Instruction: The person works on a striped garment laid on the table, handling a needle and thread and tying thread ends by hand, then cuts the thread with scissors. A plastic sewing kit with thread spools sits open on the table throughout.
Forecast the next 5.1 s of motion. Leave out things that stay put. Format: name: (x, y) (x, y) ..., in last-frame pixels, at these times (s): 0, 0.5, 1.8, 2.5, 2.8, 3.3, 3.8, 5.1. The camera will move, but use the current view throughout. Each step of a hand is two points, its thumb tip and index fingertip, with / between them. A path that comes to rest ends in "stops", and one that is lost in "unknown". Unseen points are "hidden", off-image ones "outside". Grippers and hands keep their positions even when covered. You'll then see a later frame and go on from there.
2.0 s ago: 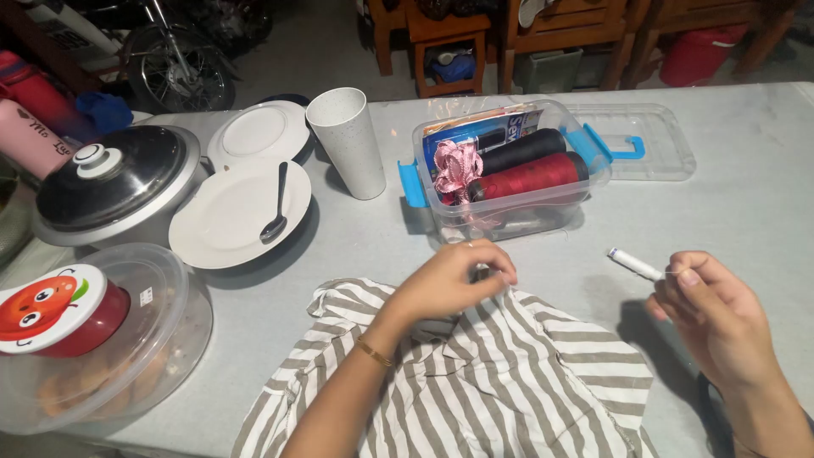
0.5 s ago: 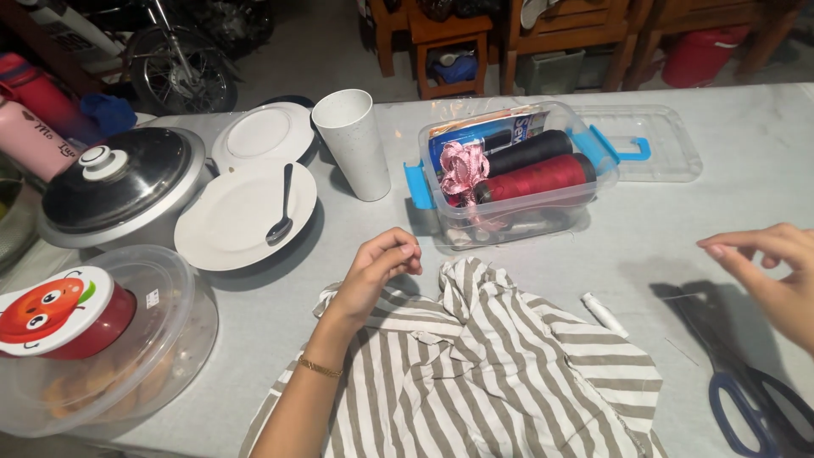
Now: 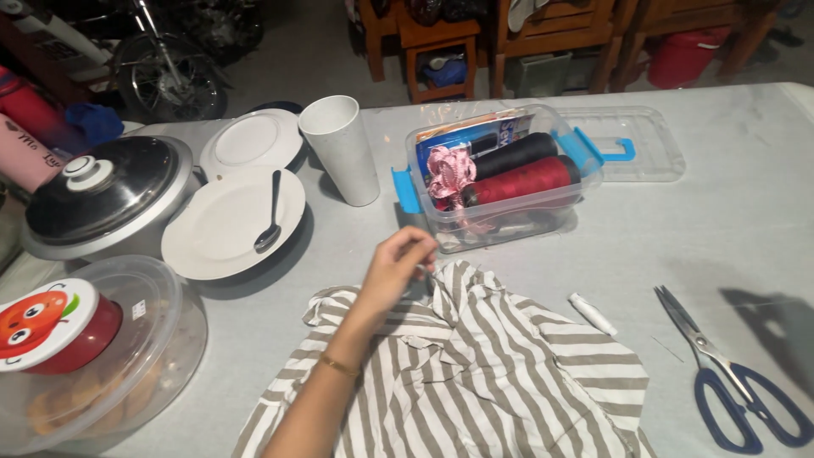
small white thread spool: (593, 314) (597, 312) (623, 272) stops
strand of white thread: hidden hidden hidden (795, 376) (766, 353) (656, 301) (624, 267) (517, 364)
left hand: (429, 243)/(434, 248) (593, 319)/(596, 301) (780, 320)/(779, 330) (760, 375)/(757, 380) (691, 364)/(693, 369) (565, 346)/(572, 350) (495, 346)/(506, 352) (496, 341)/(511, 340)

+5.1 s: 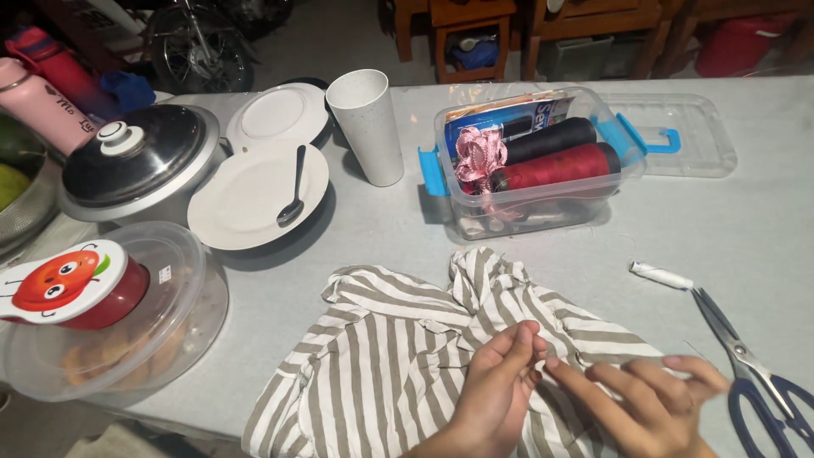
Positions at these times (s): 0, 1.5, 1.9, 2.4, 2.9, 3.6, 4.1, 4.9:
sewing needle: (694, 350) hidden hidden hidden hidden hidden hidden (652, 278)
strand of white thread: (542, 356) (583, 336) (615, 346) (632, 337) (713, 331) hidden hidden (644, 296)
left hand: (520, 331)/(536, 331) (580, 338)/(575, 328) (601, 342)/(603, 336) (612, 328)/(617, 329) (692, 328)/(690, 323) (708, 328)/(707, 333) (708, 324)/(701, 324) (634, 301)/(634, 291)
right hand: (563, 399)/(565, 362) (617, 362)/(600, 324) (724, 347)/(733, 317) (728, 368)/(736, 361) (747, 372)/(752, 368) (747, 358)/(753, 364) (750, 356)/(752, 357) (662, 295)/(663, 281)

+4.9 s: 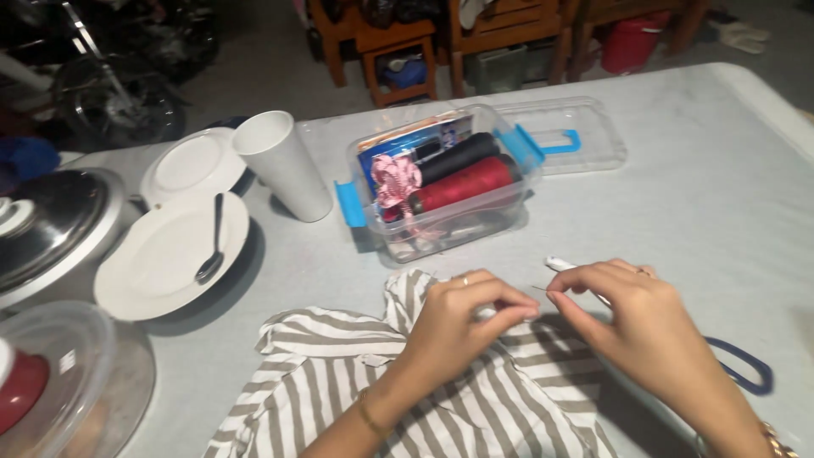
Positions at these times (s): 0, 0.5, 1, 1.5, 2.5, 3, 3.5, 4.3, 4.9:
sewing needle: (541, 290) (497, 312) (485, 332) (481, 337) stops
strand of white thread: (537, 308) (469, 319) (472, 331) (476, 336) stops
left hand: (529, 315)/(528, 305) (461, 329)/(459, 322) (464, 343)/(462, 334) (468, 346)/(468, 338) stops
right hand: (558, 302)/(558, 288) (518, 331)/(515, 319) (515, 353)/(509, 338) (511, 354)/(503, 340) stops

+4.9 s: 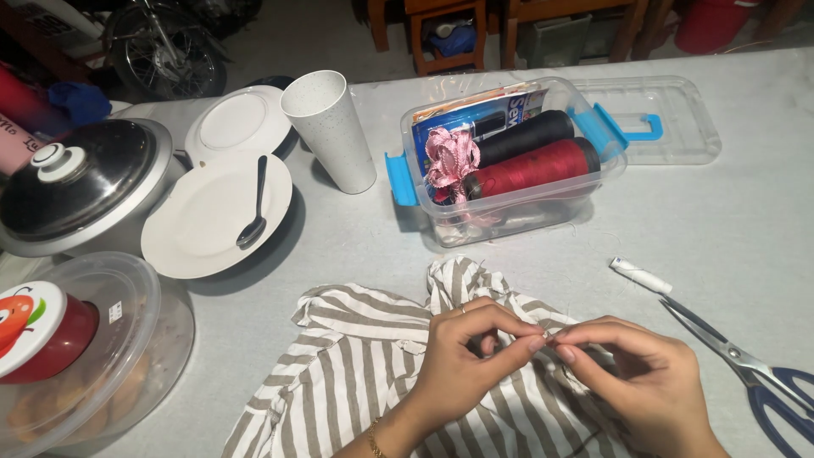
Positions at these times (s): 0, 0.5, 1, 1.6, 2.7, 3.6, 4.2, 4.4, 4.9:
blue-handled scissors: (741, 356) (741, 356) (741, 356) (741, 356) (745, 359) (679, 405) (603, 393) stops
sewing needle: (551, 336) (551, 336) (550, 339) (593, 310) (631, 324) stops
strand of white thread: (546, 336) (546, 335) (539, 330) (535, 321) (552, 333) (534, 320) (532, 335) stops
left hand: (535, 345)/(535, 334) (535, 345)/(536, 334) (531, 338)/(529, 330) (526, 329)/(525, 320) (542, 341)/(542, 329) (524, 329)/(525, 319) (525, 342)/(528, 333) stops
right hand: (567, 357)/(561, 338) (567, 357)/(561, 339) (568, 359)/(561, 340) (599, 322)/(607, 310) (778, 417)/(797, 382) (652, 418)/(689, 378) (590, 403)/(622, 374) (592, 398)/(626, 371) (596, 397)/(632, 380)

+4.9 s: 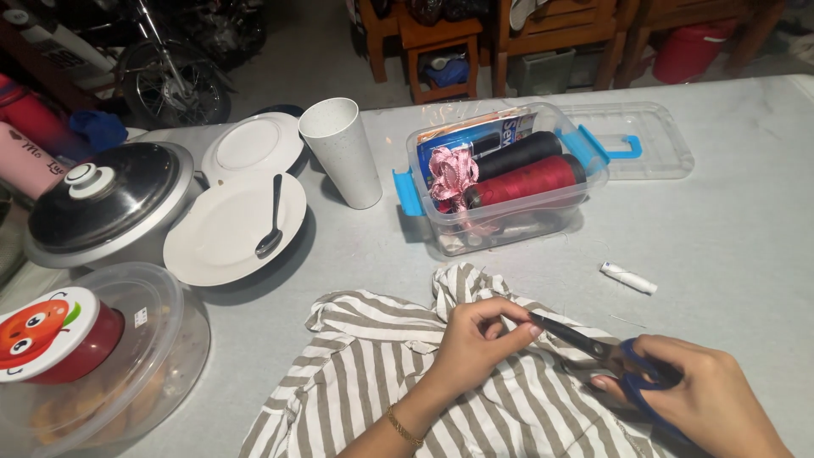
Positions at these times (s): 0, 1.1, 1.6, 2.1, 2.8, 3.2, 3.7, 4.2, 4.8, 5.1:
blue-handled scissors: (610, 356) (773, 376) (763, 369) stops
sewing needle: (623, 319) (623, 319) (623, 319) hidden hidden hidden (553, 322) (558, 327) (562, 333) (562, 334)
strand of white thread: (541, 324) (554, 323) (559, 328) (553, 327) (552, 328) (554, 328) (548, 323) (554, 328) (559, 337) (558, 338)
left hand: (535, 332)/(533, 326) (544, 331)/(546, 324) (550, 335)/(550, 325) (546, 334)/(545, 326) (545, 336)/(546, 328) (546, 337)/(546, 328) (540, 329)/(542, 320) (547, 338)/(544, 328) (552, 346)/(550, 340) (554, 346)/(550, 340)
right hand: (599, 383)/(632, 368) (766, 412)/(802, 410) (651, 332)/(654, 327) (628, 315)/(643, 322) (624, 325)/(636, 320) (593, 327)/(597, 321) (573, 332)/(565, 322) (581, 334)/(576, 323) (581, 342)/(580, 337) (580, 344)/(580, 339)

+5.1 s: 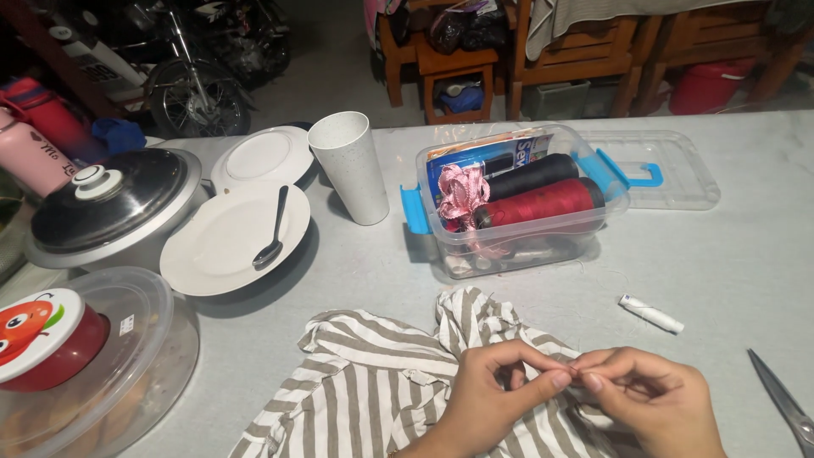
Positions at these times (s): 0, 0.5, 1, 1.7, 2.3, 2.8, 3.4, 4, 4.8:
strand of white thread: (568, 373) (569, 372) (570, 371) (570, 370) (571, 372) (572, 374) (566, 376) (564, 373) (556, 356)
left hand: (563, 382)/(560, 375) (563, 381)/(560, 374) (563, 379)/(560, 372) (563, 379)/(560, 373) (563, 381)/(560, 372) (562, 386)/(560, 373) (561, 387)/(557, 372) (563, 385)/(558, 370) (548, 361)/(549, 357)
right hand: (592, 381)/(592, 376) (591, 383)/(593, 377) (591, 381)/(593, 375) (590, 382)/(593, 375) (588, 387)/(592, 381) (583, 390)/(589, 382) (577, 391)/(580, 379) (570, 389)/(572, 373) (570, 394)/(570, 377)

